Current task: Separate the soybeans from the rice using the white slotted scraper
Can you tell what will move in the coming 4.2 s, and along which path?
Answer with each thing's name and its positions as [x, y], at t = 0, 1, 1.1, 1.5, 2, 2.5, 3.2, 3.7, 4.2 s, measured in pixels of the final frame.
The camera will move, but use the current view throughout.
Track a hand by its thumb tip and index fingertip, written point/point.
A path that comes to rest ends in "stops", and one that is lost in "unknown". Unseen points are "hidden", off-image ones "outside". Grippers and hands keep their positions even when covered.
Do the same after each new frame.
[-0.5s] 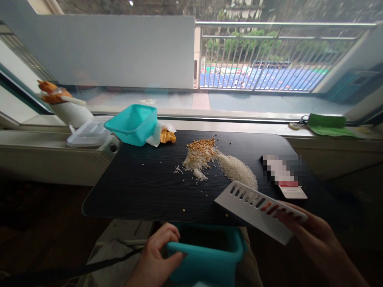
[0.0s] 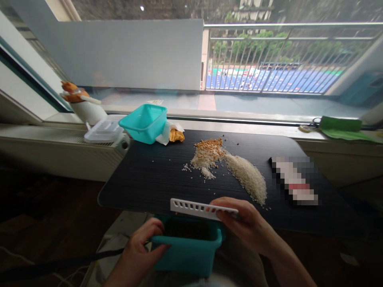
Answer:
white slotted scraper: [202, 210] [246, 168] [244, 168] [242, 175] [244, 179] [244, 186] [234, 206] [222, 192] [229, 206]
teal plastic tub: [187, 242] [210, 249] [211, 249] [210, 248] [210, 248] [210, 248] [209, 246] [198, 243] [192, 247]
left hand: [165, 239]/[162, 246] [182, 246]/[183, 251] [182, 245]/[183, 250] [182, 246]/[183, 249] [184, 244]/[184, 249] [185, 244]/[184, 250] [184, 242]/[181, 248] [175, 239]/[172, 246] [169, 241]/[166, 246]
right hand: [219, 213]/[208, 215] [258, 169]/[251, 165] [256, 169]/[250, 165] [255, 173]/[248, 171] [259, 177]/[250, 176] [259, 183]/[251, 181] [250, 198]/[241, 197] [234, 192]/[226, 191] [243, 209]/[235, 204]

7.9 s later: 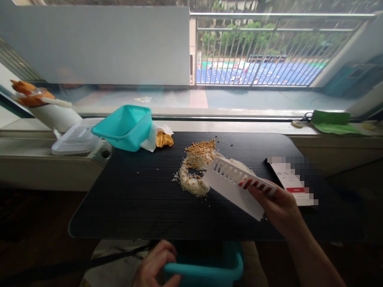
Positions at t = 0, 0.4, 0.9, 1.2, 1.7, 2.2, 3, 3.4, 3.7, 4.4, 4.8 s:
white slotted scraper: [238, 186] [238, 189] [226, 203] [227, 222] [230, 186] [217, 194] [231, 201] [239, 189] [239, 190] [227, 214] [226, 208]
teal plastic tub: [202, 267] [202, 267] [202, 269] [198, 268] [198, 268] [190, 266] [191, 266] stops
left hand: [174, 270]/[175, 274] [174, 269]/[175, 275] [171, 271]/[173, 278] [170, 267]/[170, 275] [168, 268]/[170, 274] [161, 266]/[162, 274] [164, 265]/[164, 274] [165, 266]/[165, 274] stops
right hand: [248, 185]/[243, 182] [249, 181]/[244, 180] [238, 196]/[231, 195] [238, 209]/[231, 208] [241, 177]/[237, 178] [229, 189]/[224, 188] [241, 195]/[238, 191] [248, 183]/[247, 180] [249, 184]/[247, 181] [241, 208]/[234, 203] [239, 204]/[233, 201]

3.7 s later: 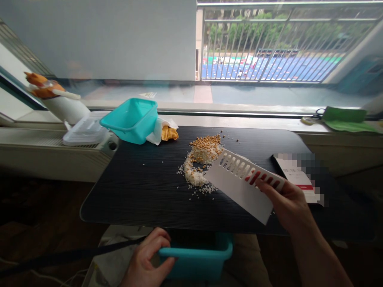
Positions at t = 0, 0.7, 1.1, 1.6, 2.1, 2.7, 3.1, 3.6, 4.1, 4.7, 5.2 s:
white slotted scraper: [244, 184] [231, 207] [231, 200] [237, 180] [234, 184] [233, 189] [215, 195] [204, 214] [222, 173] [298, 201] [284, 209]
teal plastic tub: [195, 254] [195, 255] [196, 254] [196, 254] [195, 255] [196, 255] [195, 254] [178, 253] [195, 255] [207, 259] [219, 264]
left hand: [169, 251]/[169, 259] [170, 251]/[170, 259] [170, 251]/[170, 259] [169, 252]/[169, 259] [170, 251]/[170, 259] [170, 251]/[170, 259] [169, 252]/[168, 259] [155, 251]/[153, 257] [168, 253]/[169, 260] [177, 257]/[179, 263] [188, 262]/[190, 271]
right hand: [254, 178]/[252, 176] [245, 200]/[239, 196] [244, 197]/[237, 194] [246, 176]/[242, 174] [246, 179]/[242, 177] [246, 184]/[240, 183] [229, 195]/[222, 193] [217, 210]/[210, 211] [232, 177]/[227, 174] [309, 205]/[302, 198] [299, 217]/[292, 209]

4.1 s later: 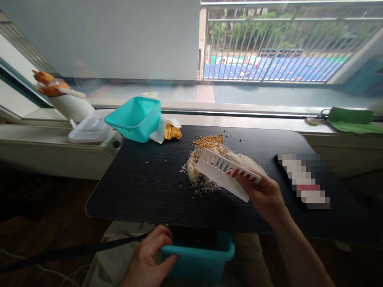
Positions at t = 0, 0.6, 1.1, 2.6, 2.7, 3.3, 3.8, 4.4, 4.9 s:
white slotted scraper: [226, 172] [303, 202] [289, 209] [230, 178] [227, 179] [226, 181] [234, 186] [231, 181] [227, 183]
teal plastic tub: [197, 253] [210, 257] [222, 262] [207, 258] [203, 256] [198, 253] [197, 252] [197, 252] [193, 251]
left hand: [171, 250]/[172, 257] [180, 254]/[182, 260] [191, 260]/[193, 268] [176, 256]/[180, 261] [174, 253]/[177, 259] [171, 249]/[172, 257] [172, 248]/[172, 256] [172, 249]/[172, 256] [168, 248]/[168, 255]
right hand: [236, 176]/[231, 173] [314, 205]/[307, 198] [305, 217]/[296, 209] [239, 180]/[234, 177] [238, 179]/[233, 177] [239, 177]/[233, 176] [246, 181]/[241, 180] [243, 175]/[239, 175] [241, 177]/[238, 176]

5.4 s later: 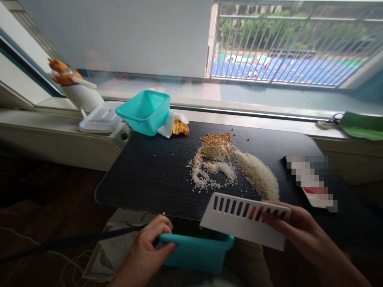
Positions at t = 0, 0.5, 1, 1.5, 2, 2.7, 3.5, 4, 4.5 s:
white slotted scraper: [246, 220] [201, 213] [238, 180] [238, 182] [234, 183] [224, 206] [233, 182] [252, 176] [245, 179]
teal plastic tub: [196, 243] [177, 242] [196, 246] [196, 245] [196, 245] [194, 245] [200, 245] stops
left hand: [173, 236]/[170, 247] [153, 241]/[153, 246] [169, 244]/[170, 251] [170, 241]/[170, 248] [170, 241]/[170, 248] [170, 241]/[169, 249] [175, 241]/[174, 247] stops
right hand: [263, 213]/[256, 208] [214, 207]/[207, 206] [251, 173]/[248, 173] [252, 174]/[250, 173] [248, 178]/[243, 178] [240, 198]/[233, 195] [247, 180]/[243, 177] [267, 174]/[262, 172] [259, 173]/[253, 174]

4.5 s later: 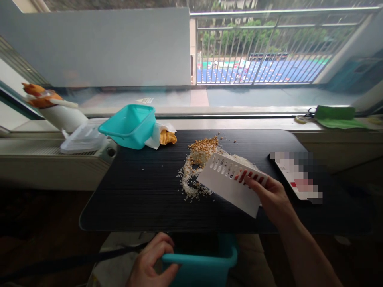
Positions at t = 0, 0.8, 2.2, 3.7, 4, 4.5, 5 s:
white slotted scraper: [233, 183] [232, 191] [215, 220] [231, 186] [221, 176] [233, 188] [222, 181]
right hand: [244, 175]/[240, 176] [245, 182]/[239, 185] [229, 210]/[222, 211] [242, 183]/[237, 179] [231, 177]/[226, 174] [245, 186]/[240, 184] [234, 180]/[228, 178]

